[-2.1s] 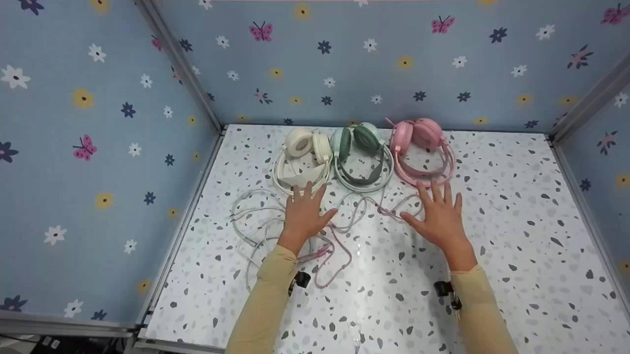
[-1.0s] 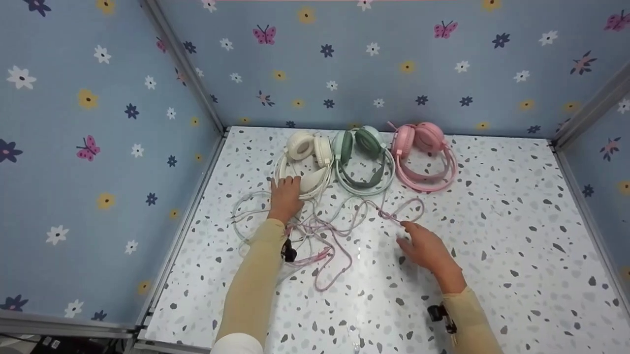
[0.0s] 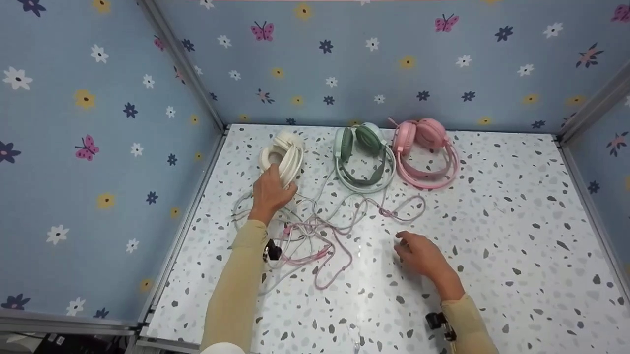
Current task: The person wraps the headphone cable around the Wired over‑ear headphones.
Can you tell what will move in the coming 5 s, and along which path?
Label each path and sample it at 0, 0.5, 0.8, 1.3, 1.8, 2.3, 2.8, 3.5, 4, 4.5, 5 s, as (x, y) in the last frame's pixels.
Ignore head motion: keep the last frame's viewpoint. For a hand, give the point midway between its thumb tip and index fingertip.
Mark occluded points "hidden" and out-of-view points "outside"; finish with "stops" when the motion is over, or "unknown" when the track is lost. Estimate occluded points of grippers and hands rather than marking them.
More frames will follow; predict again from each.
cream white wired headphones: (285, 158) (282, 166) (297, 173) (330, 196) (367, 220) (373, 226) (376, 214) (353, 204) (325, 196) (316, 197) (339, 215)
left hand: (279, 172) (268, 179) (271, 184) (292, 197) (315, 212) (315, 221) (317, 219) (302, 215) (283, 209) (275, 207) (295, 210)
right hand: (387, 237) (389, 240) (389, 242) (391, 236) (402, 208) (395, 213) (374, 234) (369, 239) (383, 255) (406, 258) (427, 234)

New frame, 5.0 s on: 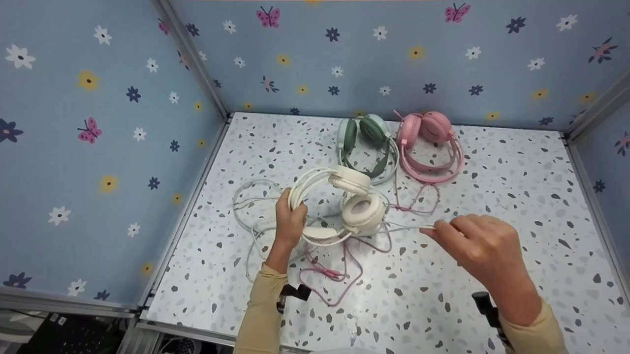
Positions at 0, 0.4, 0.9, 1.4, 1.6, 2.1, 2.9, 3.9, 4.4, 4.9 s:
cream white wired headphones: (340, 205) (350, 227) (353, 235) (356, 242) (355, 232) (346, 210) (329, 181) (306, 180) (326, 191) (350, 212)
left hand: (296, 199) (308, 206) (317, 213) (314, 213) (304, 210) (285, 204) (282, 193) (267, 193) (285, 191) (309, 196)
right hand: (428, 225) (442, 198) (429, 174) (401, 173) (394, 190) (401, 207) (384, 247) (416, 260) (428, 219) (430, 173)

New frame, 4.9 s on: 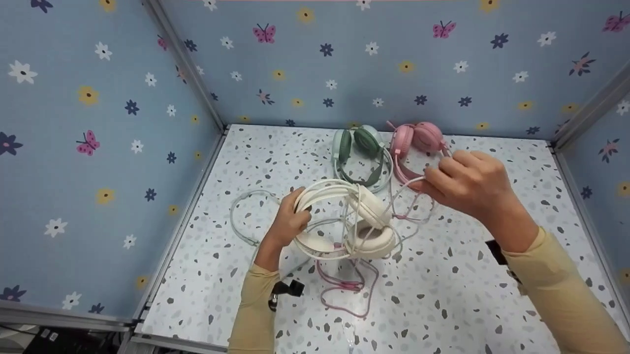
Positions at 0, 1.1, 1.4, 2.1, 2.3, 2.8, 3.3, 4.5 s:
cream white wired headphones: (346, 220) (355, 220) (351, 210) (329, 197) (315, 186) (313, 191) (317, 194) (352, 232)
left hand: (307, 205) (302, 210) (296, 208) (275, 201) (268, 200) (266, 201) (271, 202) (312, 217)

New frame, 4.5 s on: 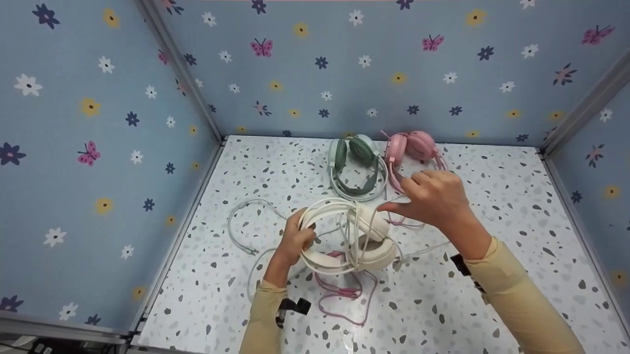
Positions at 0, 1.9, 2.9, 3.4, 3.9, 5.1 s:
cream white wired headphones: (348, 237) (347, 228) (301, 200) (309, 203) (346, 225) (359, 251)
left hand: (310, 223) (289, 229) (256, 217) (264, 213) (305, 213) (314, 231)
right hand: (389, 201) (359, 253) (380, 269) (403, 247) (405, 223) (374, 206)

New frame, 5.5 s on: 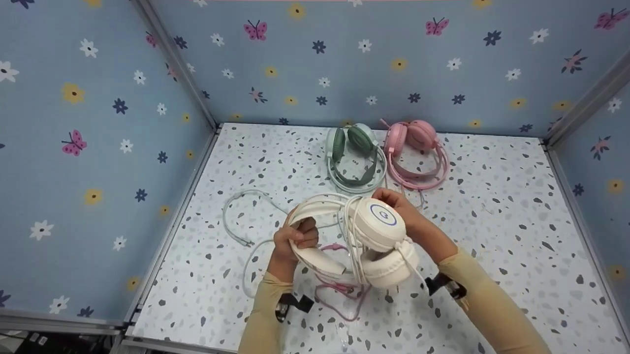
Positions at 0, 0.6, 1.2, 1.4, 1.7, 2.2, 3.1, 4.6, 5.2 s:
cream white wired headphones: (356, 239) (351, 211) (369, 211) (376, 211) (395, 213) (453, 198) (493, 178) hidden (489, 187)
left hand: (295, 225) (297, 218) (324, 229) (332, 235) (354, 230) (345, 229) (351, 240) (347, 249) (345, 261)
right hand: (363, 202) (364, 212) (382, 212) (393, 210) (415, 211) (468, 196) (500, 175) unknown

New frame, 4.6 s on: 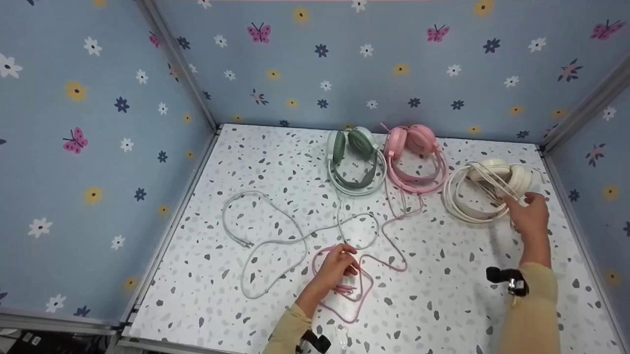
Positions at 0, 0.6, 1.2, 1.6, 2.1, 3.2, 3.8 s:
mint green wired headphones: (355, 160) (355, 160) (355, 160) (355, 160) (355, 160) (365, 170) (375, 174)
left hand: (347, 250) (345, 263) (342, 262) stops

